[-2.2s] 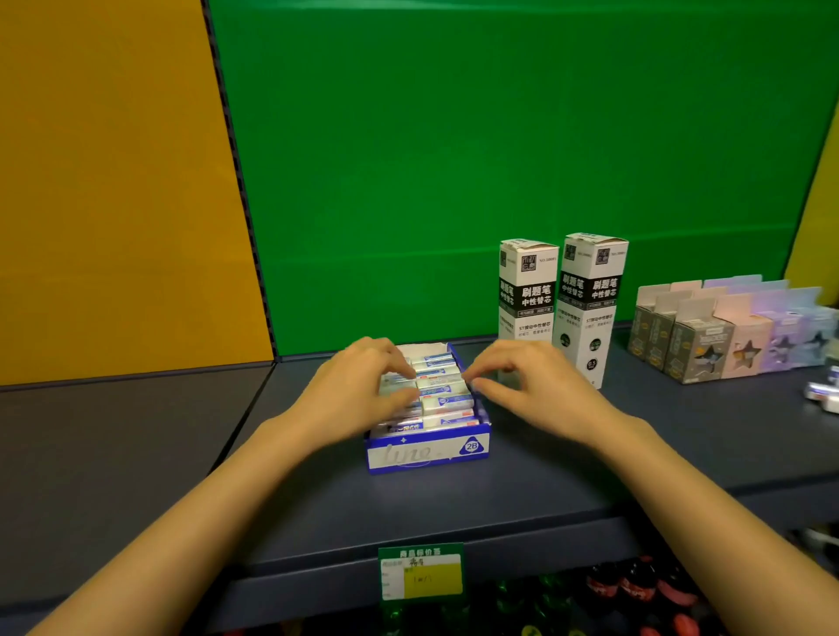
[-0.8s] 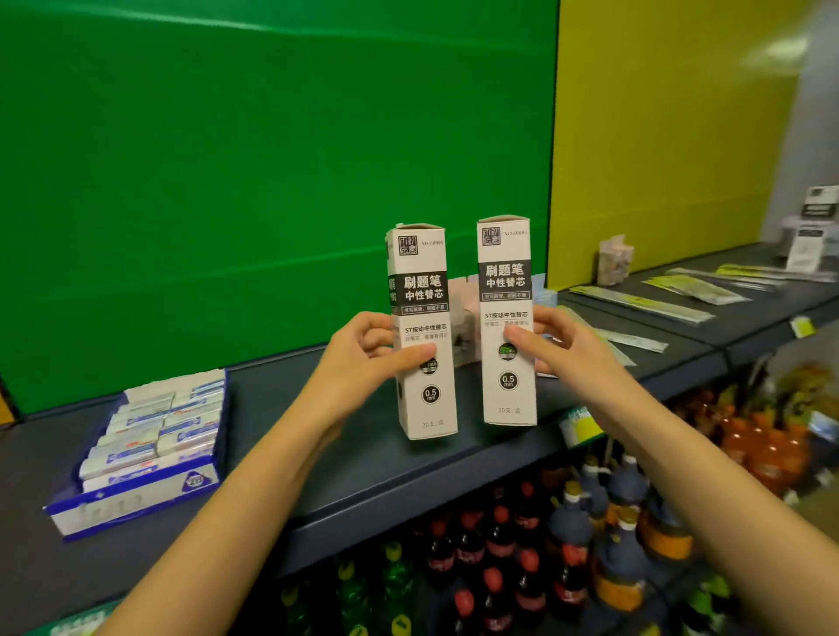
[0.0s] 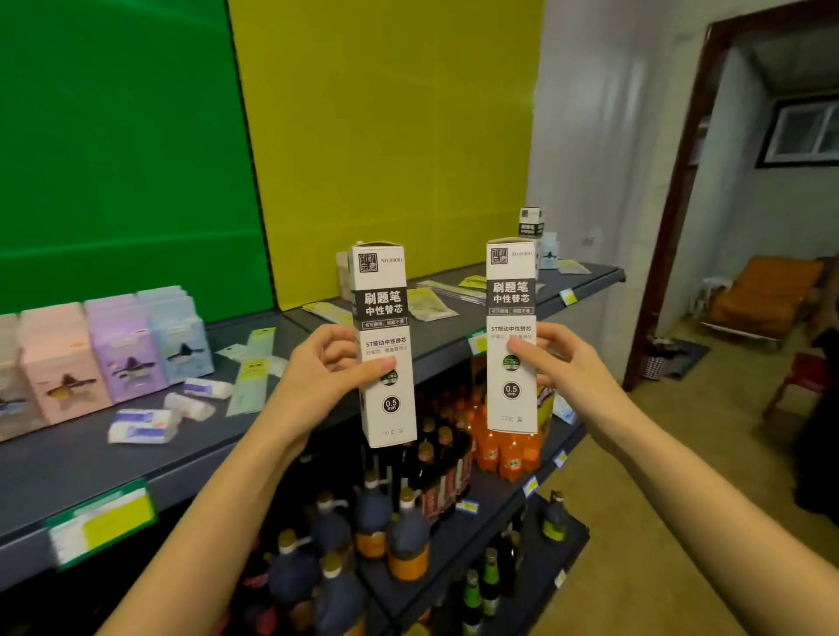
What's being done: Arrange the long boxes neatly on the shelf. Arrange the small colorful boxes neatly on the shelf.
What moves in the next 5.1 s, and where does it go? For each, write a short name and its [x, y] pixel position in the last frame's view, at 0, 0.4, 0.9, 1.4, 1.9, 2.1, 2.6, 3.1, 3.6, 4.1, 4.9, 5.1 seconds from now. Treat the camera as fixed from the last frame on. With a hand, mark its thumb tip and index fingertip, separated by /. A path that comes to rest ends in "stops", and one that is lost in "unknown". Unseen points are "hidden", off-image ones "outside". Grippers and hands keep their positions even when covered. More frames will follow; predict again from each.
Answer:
long white pen refill box: [384, 345] [502, 309] [528, 258] [519, 232] [500, 226] [495, 230] [484, 242] [486, 210] stops
long white pen refill box: [511, 336] [586, 308] [595, 255] [571, 235] [551, 236] stops
small blue star box: [549, 250] [549, 250] [549, 250] [549, 250] [549, 250] [549, 250] [549, 250] [549, 250] [545, 249] [575, 231] [590, 229] [605, 221]
small purple star box: hidden hidden [534, 246] [534, 246] [534, 246] [534, 246] [534, 246] [534, 246] [534, 246] [534, 238] [563, 236] [579, 222]
left hand: [392, 363]/[371, 342] [515, 317]/[491, 304] [540, 262]/[522, 254] [532, 237]/[519, 228] [516, 230]/[500, 222] [511, 232]/[495, 226] [503, 248]/[486, 242] [506, 234]/[498, 228] [591, 239]/[590, 239] [557, 243]/[541, 226] [583, 234]/[569, 226] [608, 219]/[587, 212]
right hand: [512, 340]/[511, 329] [590, 312]/[586, 305] [594, 257]/[592, 254] [570, 237]/[568, 232] [550, 240]/[544, 233] [548, 242]/[542, 235] [548, 244]/[542, 233] [562, 242]/[556, 224] [551, 246]/[545, 240] [581, 229]/[578, 221] [594, 226]/[595, 219] [614, 217]/[606, 212]

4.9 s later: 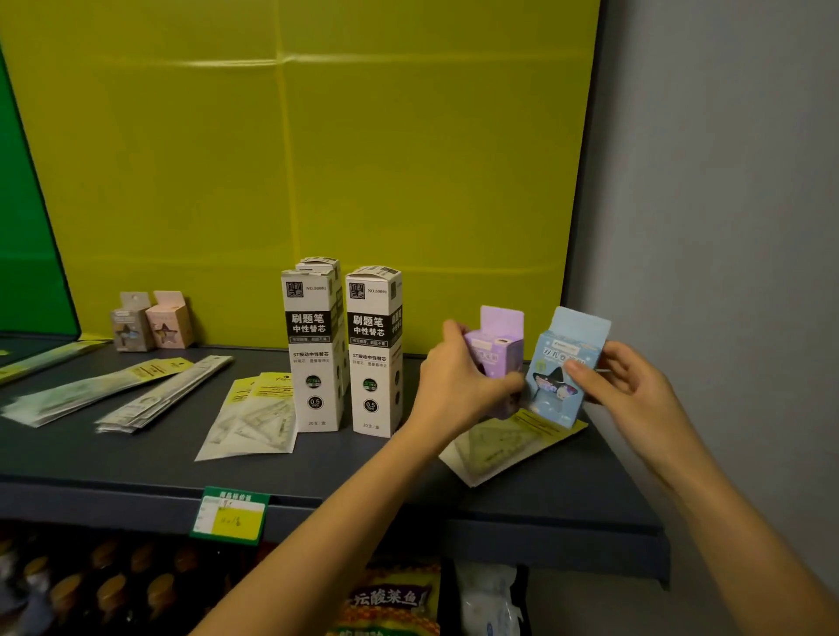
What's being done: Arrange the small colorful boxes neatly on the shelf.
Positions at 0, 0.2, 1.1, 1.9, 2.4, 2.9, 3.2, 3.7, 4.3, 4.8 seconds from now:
small blue star box: [564, 367] [529, 358] outside outside outside outside outside outside stops
small purple star box: [496, 358] [437, 335] outside outside outside outside outside outside outside outside
left hand: [524, 373]/[479, 338] [478, 353]/[429, 314] outside outside outside outside outside outside outside outside
right hand: [568, 360]/[574, 341] [540, 355]/[533, 327] outside outside outside outside outside outside outside outside

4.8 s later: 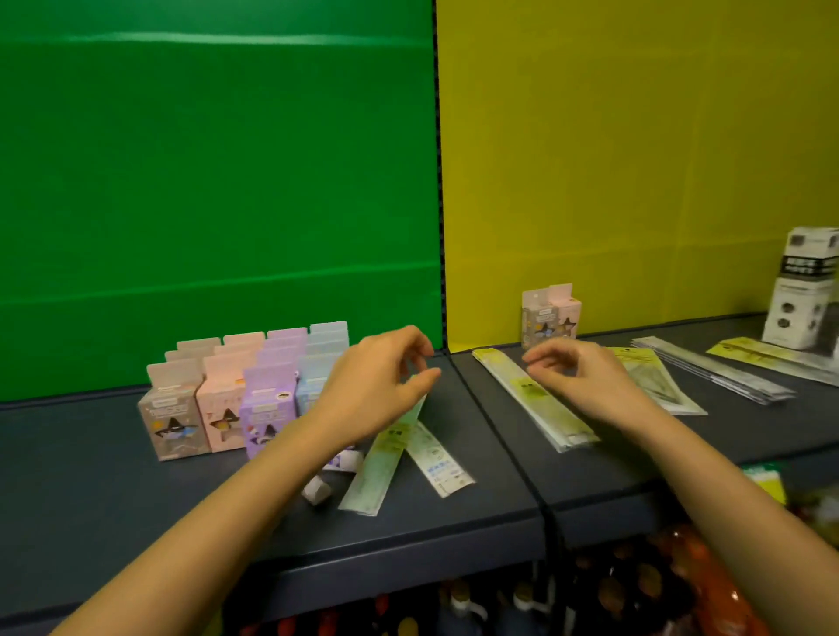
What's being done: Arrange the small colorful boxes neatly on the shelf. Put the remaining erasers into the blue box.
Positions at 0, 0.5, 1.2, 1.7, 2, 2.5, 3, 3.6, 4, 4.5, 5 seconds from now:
small brown star box: [539, 320] [539, 320] [540, 324] [505, 333] [347, 435] [83, 498] [111, 448] [144, 438] [158, 428] stops
small pink star box: [566, 313] [566, 313] [570, 317] [591, 314] [507, 391] [266, 452] [198, 412] [213, 427] [216, 420] stops
pair of white and blue erasers: [315, 490] [315, 490] [315, 490] [315, 490] [315, 490] [315, 490] [315, 490] [315, 490] [315, 490] [274, 494] [262, 497]
pair of white and blue erasers: [343, 460] [343, 460] [343, 460] [343, 460] [343, 460] [343, 460] [343, 460] [343, 460] [343, 460] [315, 466] [322, 468]
left hand: [445, 367]/[435, 355] [567, 327]/[525, 284] [552, 331]/[532, 311] [513, 346]/[504, 324] [353, 460]/[334, 426] [80, 524]/[49, 482] [106, 461]/[91, 427] [132, 450]/[118, 414] [128, 438]/[114, 388] [259, 519]/[283, 456] [256, 521]/[248, 490]
right hand: [526, 369]/[519, 362] [593, 312]/[595, 279] [572, 323]/[570, 298] [596, 306]/[596, 284] [513, 386]/[510, 353] [239, 457]/[258, 399] [172, 409]/[191, 356] [185, 410]/[206, 361] [226, 401]/[229, 373] [273, 477]/[306, 439] [292, 491]/[315, 460]

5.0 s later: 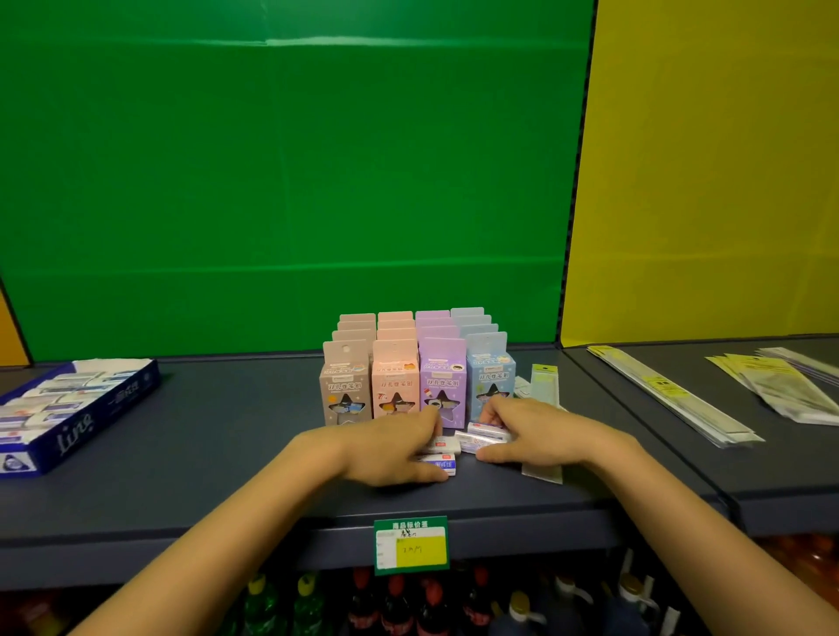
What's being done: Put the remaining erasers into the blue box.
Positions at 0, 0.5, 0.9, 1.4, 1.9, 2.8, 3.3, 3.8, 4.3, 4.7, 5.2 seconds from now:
pair of white and blue erasers: [439, 455] [386, 436] [104, 460] outside outside outside outside outside outside outside outside
pair of white and blue erasers: [482, 437] [467, 423] [309, 426] [52, 440] [19, 411] [40, 414] [39, 413] [30, 405] outside outside outside
left hand: [452, 472]/[435, 446] [399, 453]/[387, 442] [133, 462]/[117, 477] outside outside outside outside outside outside outside outside
right hand: [472, 452]/[480, 429] [456, 437]/[462, 422] [288, 442]/[305, 429] [25, 447]/[57, 444] outside/[10, 406] [7, 420]/[30, 400] [7, 420]/[30, 400] outside/[33, 407] outside outside outside

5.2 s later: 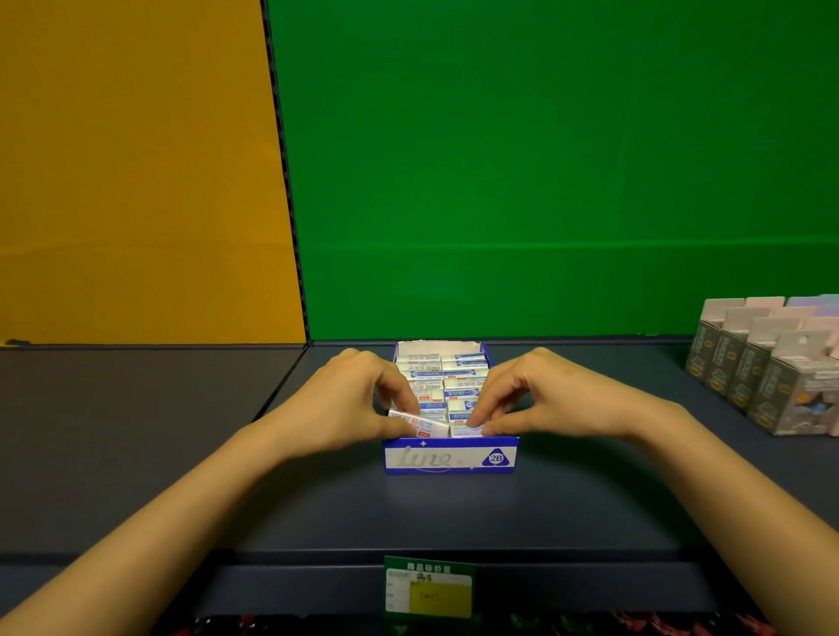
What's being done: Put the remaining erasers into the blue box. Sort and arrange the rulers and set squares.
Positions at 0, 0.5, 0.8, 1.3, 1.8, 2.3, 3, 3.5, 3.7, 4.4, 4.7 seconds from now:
left hand: [426, 426]/[426, 408] [423, 427]/[425, 419] [422, 430]/[429, 429] [429, 424]/[443, 414] [432, 414]/[447, 399] [564, 399]/[554, 402] outside outside outside outside outside
right hand: [477, 430]/[462, 423] [479, 431]/[464, 424] [480, 432]/[469, 425] [484, 424]/[464, 414] [481, 409]/[463, 401] [695, 431]/[666, 406] outside outside outside outside outside

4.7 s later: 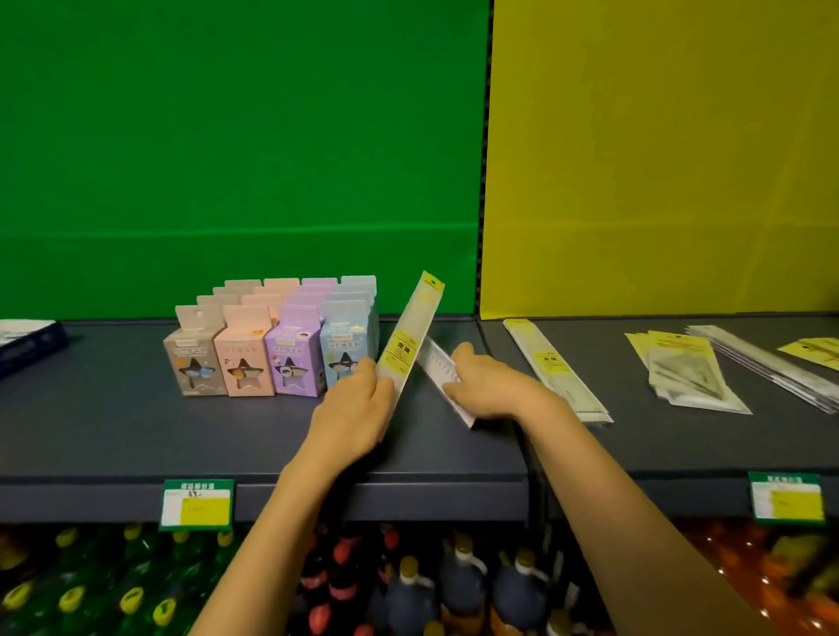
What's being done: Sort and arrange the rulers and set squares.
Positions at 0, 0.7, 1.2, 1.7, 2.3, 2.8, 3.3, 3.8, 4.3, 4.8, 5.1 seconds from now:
long ruler in yellow-labelled sleeve: [405, 344] [541, 349] [536, 368] [524, 360] stops
short ruler in white sleeve: [446, 376] [712, 343] [742, 351] [784, 358] [778, 368] [785, 372] [793, 370] [787, 359] stops
stack of white packaged rulers: [767, 367] [767, 367] [767, 367] [767, 367] [762, 372] [776, 376] [788, 374] [789, 362] stops
set square packs with yellow tops: [815, 351] [815, 351] [815, 351] [815, 351] [815, 351] [815, 351] [815, 351] [815, 351] [815, 351] [834, 377] [809, 382]
left hand: [386, 368]/[382, 385] [562, 369]/[558, 385] [568, 374]/[541, 395] [717, 347]/[703, 360] [785, 371]/[752, 375] [782, 345]/[739, 352] [812, 340]/[764, 331] outside outside outside outside
right hand: [446, 386]/[458, 370] [722, 348]/[708, 337] [755, 354]/[738, 334] [816, 353]/[795, 333] [809, 354]/[795, 363] [783, 345]/[804, 347] outside/[789, 342] outside outside outside outside

